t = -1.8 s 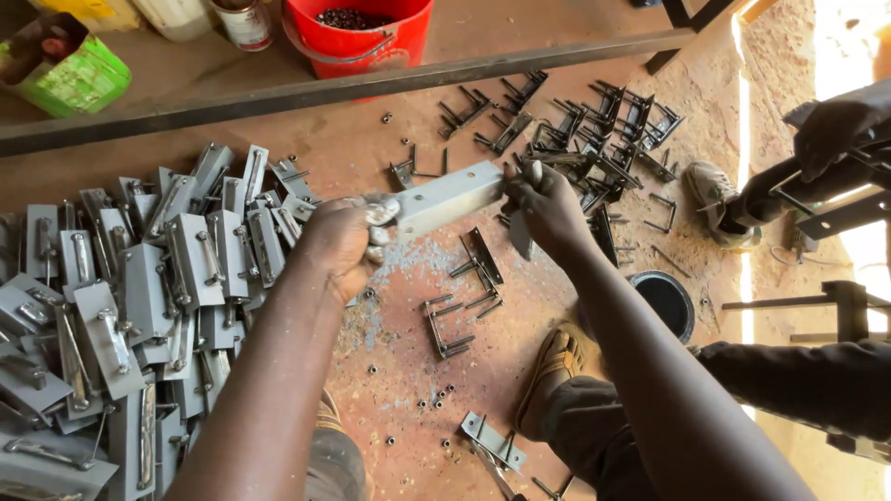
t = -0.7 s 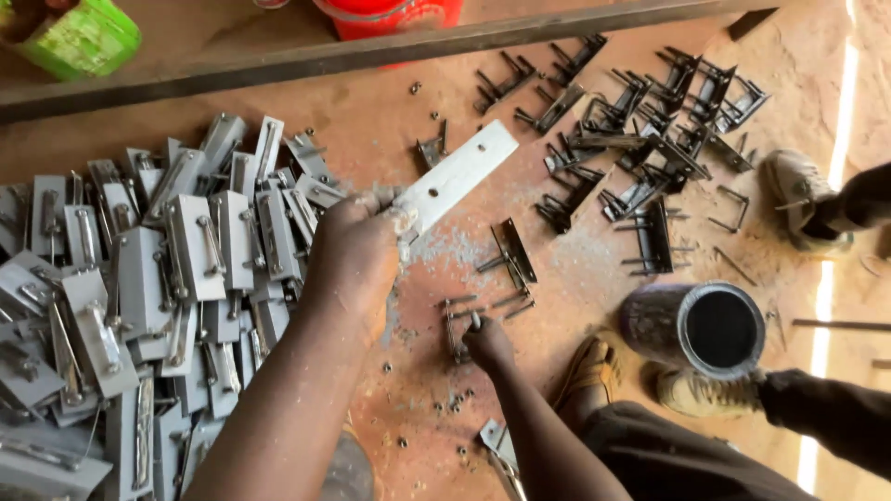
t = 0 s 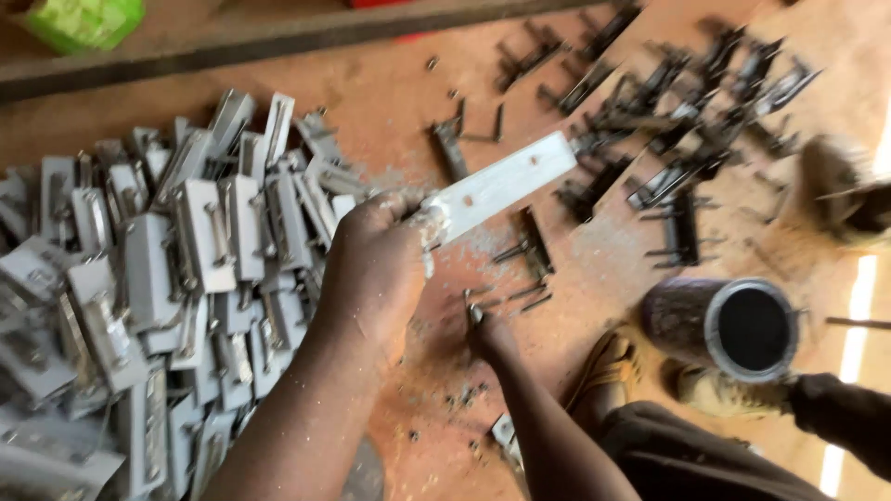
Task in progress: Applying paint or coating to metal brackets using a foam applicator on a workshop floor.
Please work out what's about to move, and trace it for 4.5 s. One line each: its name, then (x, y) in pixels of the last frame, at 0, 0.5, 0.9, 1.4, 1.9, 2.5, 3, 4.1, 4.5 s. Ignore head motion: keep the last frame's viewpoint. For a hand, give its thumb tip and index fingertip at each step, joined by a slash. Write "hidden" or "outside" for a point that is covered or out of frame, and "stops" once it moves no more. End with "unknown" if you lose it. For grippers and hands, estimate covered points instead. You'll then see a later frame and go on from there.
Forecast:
paint-covered flat brush: (476, 316) (708, 182) (678, 203) (616, 221) (585, 239) (591, 242) (590, 238) (602, 315) (557, 341)
grey painted angle bracket: (498, 188) (477, 206) (477, 238) (481, 242) (482, 236) (481, 237) (476, 214) (550, 234) (510, 232)
square metal U-bolt: (473, 309) (683, 205) (688, 218) (601, 240) (539, 267) (491, 257) (482, 228) (565, 278) hidden
left hand: (437, 223)/(445, 220) (423, 197)/(428, 177) (414, 223)/(425, 200) (419, 225)/(423, 202) (412, 209)/(426, 194) (421, 217)/(431, 195) (421, 218)/(435, 199) (486, 269)/(486, 261) (530, 209)/(531, 246)
right hand: (477, 335)/(483, 329) (667, 180)/(671, 197) (625, 195)/(624, 216) (568, 215)/(578, 218) (537, 244)/(550, 242) (538, 248)/(557, 225) (559, 245)/(559, 244) (554, 233)/(555, 256) (525, 251)/(521, 265)

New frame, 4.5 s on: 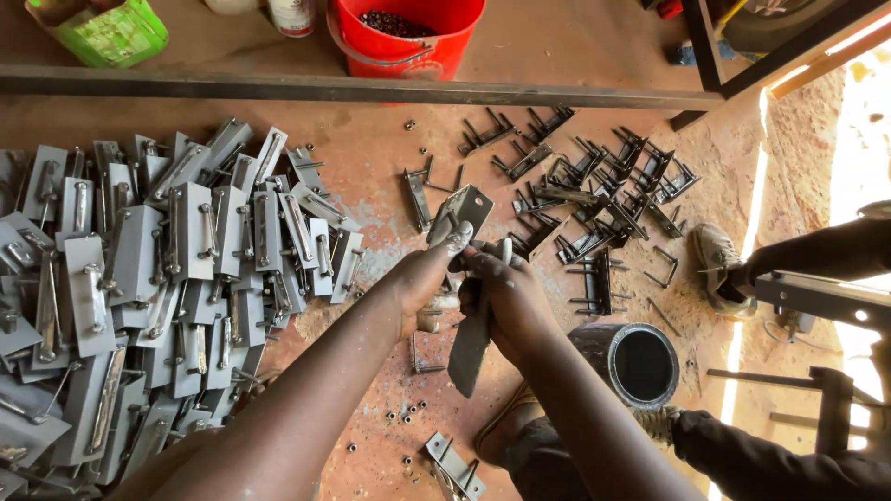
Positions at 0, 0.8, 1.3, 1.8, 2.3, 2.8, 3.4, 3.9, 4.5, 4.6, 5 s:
paint-covered flat brush: (480, 317) (519, 262) (478, 261) (459, 271) (488, 251) (465, 261) (544, 207) (554, 214) (522, 233) (531, 220) (536, 220)
grey painted angle bracket: (455, 237) (389, 280) (385, 299) (391, 309) (384, 292) (386, 289) (396, 248) (412, 188) (403, 170) stops
square metal U-bolt: hidden hidden hidden hidden hidden hidden hidden (411, 185) (418, 155) stops
left hand: (469, 217)/(470, 253) (388, 276)/(359, 279) (401, 289)/(345, 291) (415, 279)/(357, 288) (405, 280)/(342, 284) (411, 267)/(352, 278) (391, 251)/(357, 254) (403, 224)/(367, 167) (428, 218)/(370, 135) stops
right hand: (464, 251)/(461, 261) (517, 235)/(514, 262) (472, 259)/(468, 251) (457, 260)/(455, 275) (487, 245)/(483, 246) (465, 255)/(461, 260) (559, 194)/(552, 204) (567, 189)/(570, 213) (537, 214)/(547, 228) (544, 205)/(552, 222) (547, 197)/(555, 218)

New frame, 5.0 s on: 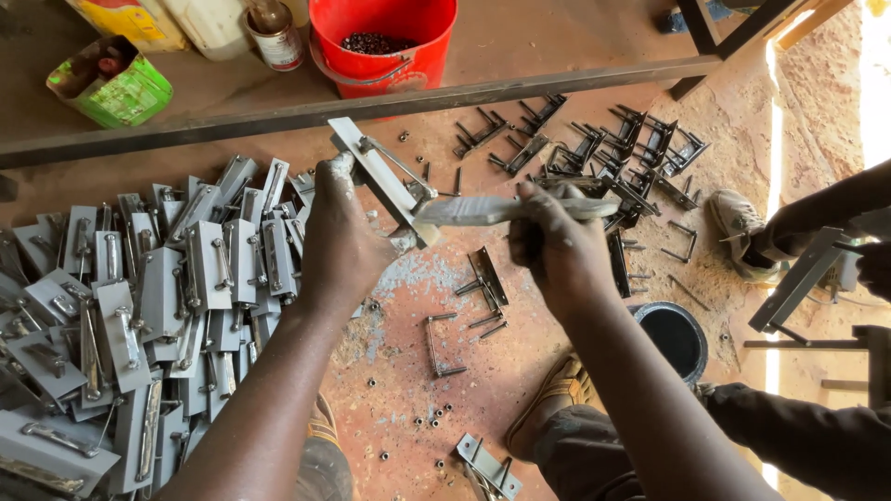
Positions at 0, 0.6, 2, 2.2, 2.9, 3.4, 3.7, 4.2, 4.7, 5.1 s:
paint-covered flat brush: (512, 210) (521, 208) (438, 340) (436, 346) (533, 207) (510, 259) (515, 260) (507, 264) (494, 270) (479, 279)
grey painted angle bracket: (381, 181) (374, 177) (381, 286) (390, 289) (401, 230) (405, 228) (413, 233) (398, 232) (406, 238) (413, 238)
square metal U-bolt: (397, 166) (388, 162) hidden hidden (385, 258) (385, 257) (395, 263) (380, 265) hidden hidden
square metal U-bolt: (430, 348) (430, 348) (434, 335) (434, 336) (516, 168) (479, 204) (484, 210) (477, 217) (463, 227) (438, 231)
left hand: (411, 224)/(346, 152) (405, 220)/(332, 152) (384, 273)/(354, 310) (396, 257)/(375, 312) (385, 195)/(420, 261) (379, 193)/(421, 258) (389, 197)/(426, 267) (375, 197)/(418, 260) (387, 197)/(418, 265) (394, 194)/(433, 265)
right hand: (519, 187)/(532, 206) (531, 186)/(542, 206) (440, 353)/(448, 355) (430, 355)/(440, 359) (507, 183)/(511, 197) (463, 231)/(471, 243) (476, 241)/(478, 244) (468, 246)/(469, 250) (456, 259)/(463, 262) (446, 264)/(446, 244)

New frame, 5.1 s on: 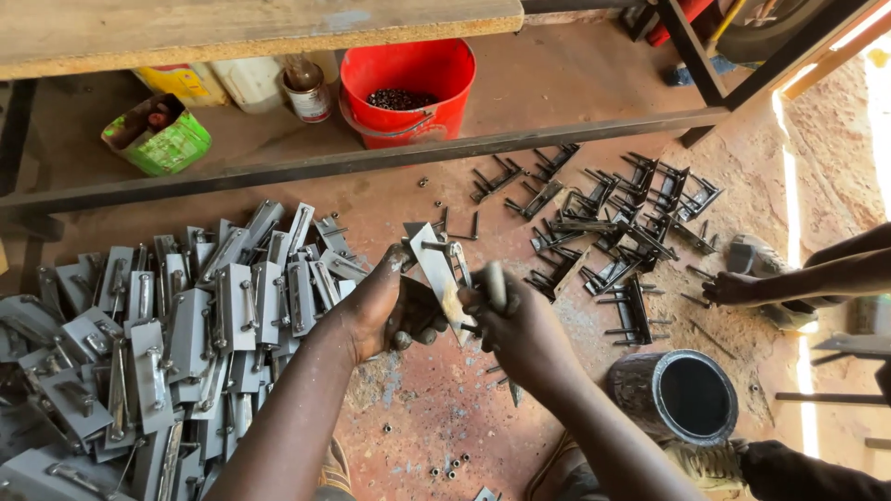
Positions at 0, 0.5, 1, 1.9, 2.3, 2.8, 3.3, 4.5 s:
paint-covered flat brush: (503, 323) (510, 318) (519, 320) (537, 328) (515, 364) (490, 404) (468, 441) hidden
grey painted angle bracket: (439, 283) (450, 296) (464, 320) (321, 296) outside outside hidden hidden
square metal U-bolt: (462, 276) (456, 295) (466, 318) (319, 290) hidden hidden hidden hidden
rusty steel angle bracket: (506, 327) (506, 327) (506, 327) (506, 327) (506, 327) (506, 327) (506, 327) (490, 347)
left hand: (421, 240)/(458, 308) (430, 250)/(460, 323) (404, 293)/(399, 303) (291, 327)/(288, 317) outside outside (159, 438)/(175, 423) (483, 377)/(465, 362)
right hand: (471, 307)/(469, 288) (446, 304)/(479, 266) (466, 338)/(485, 318) (518, 321)/(488, 316) (504, 402)/(493, 395) (425, 475)/(422, 462) (453, 463)/(460, 459) (496, 371)/(505, 372)

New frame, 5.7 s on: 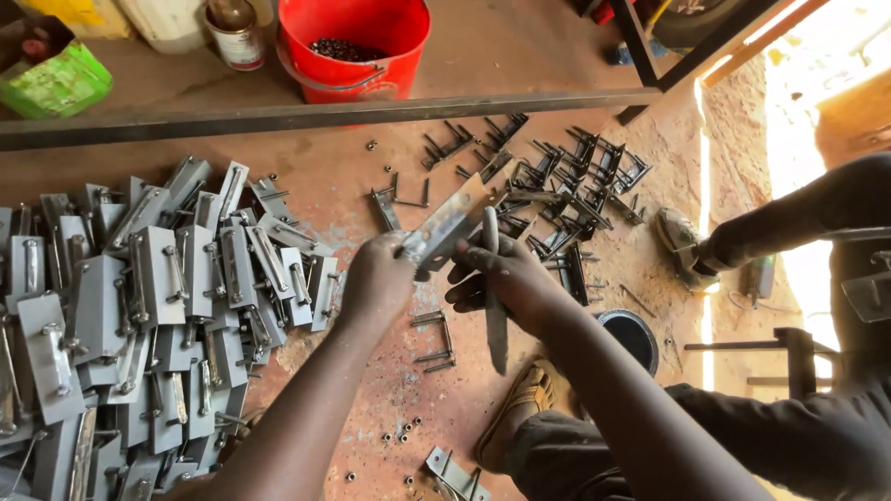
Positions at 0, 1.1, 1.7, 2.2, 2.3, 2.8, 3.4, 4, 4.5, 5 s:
paint-covered flat brush: (494, 288) (597, 342) (631, 350) (644, 366) (648, 367) (674, 196) (489, 188) (478, 190) (473, 186) (550, 164)
rusty steel angle bracket: (448, 227) (439, 291) (425, 287) (434, 283) (433, 282) (437, 243) (431, 226) (442, 226) (435, 225) (414, 201)
left hand: (424, 258)/(420, 255) (396, 288)/(400, 296) (355, 301)/(369, 305) (396, 278)/(397, 287) (378, 290)/(390, 283) (398, 230)/(396, 235) (385, 194)/(394, 209) (385, 199)/(396, 215) (374, 191)/(386, 204) (348, 181)/(362, 196)
right hand: (460, 248)/(458, 258) (606, 344)/(603, 336) (644, 350)/(638, 353) (681, 378)/(668, 386) (686, 385)/(657, 382) (706, 201)/(695, 207) (507, 180)/(507, 180) (486, 183)/(487, 182) (472, 180)/(478, 175) (551, 149)/(553, 146)

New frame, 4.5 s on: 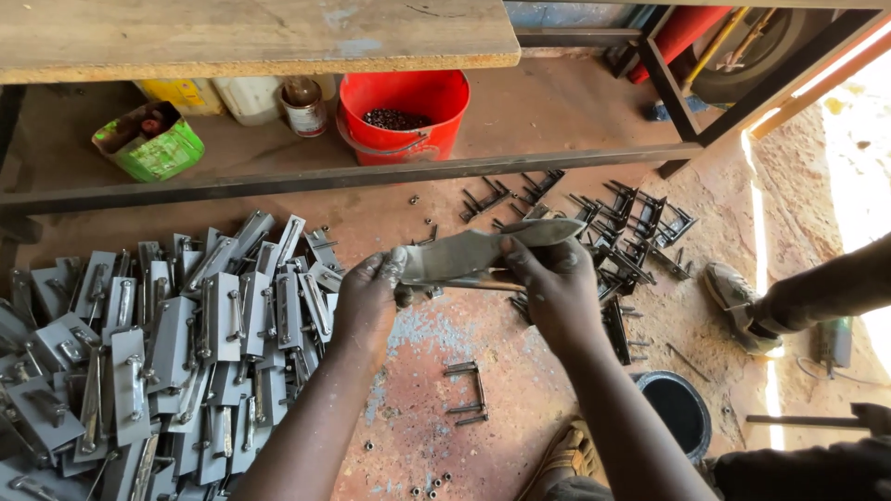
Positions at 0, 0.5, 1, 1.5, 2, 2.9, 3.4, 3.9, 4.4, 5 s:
paint-covered flat brush: (490, 246) (561, 228) (549, 241) (559, 238) (579, 235) (512, 267) (506, 266) (505, 272) (544, 264) (562, 255)
rusty steel angle bracket: (457, 280) (439, 258) (440, 259) (432, 258) (439, 267) (471, 272) (465, 266) (468, 271) (460, 277) (457, 277)
left hand: (404, 248)/(415, 259) (382, 239)/(395, 252) (382, 242)/(392, 252) (372, 242)/(381, 252) (380, 245)/(387, 251) (436, 274)/(444, 280) (425, 264)/(435, 271) (430, 270)/(438, 271) (411, 261)/(417, 261) (408, 261)/(414, 258)
right hand: (489, 241)/(496, 237) (561, 216)/(565, 212) (551, 234)/(554, 229) (563, 230)/(565, 225) (584, 220)/(586, 223) (523, 237)/(526, 252) (511, 245)/(517, 255) (513, 255)/(514, 261) (553, 248)/(552, 254) (572, 240)/(570, 242)

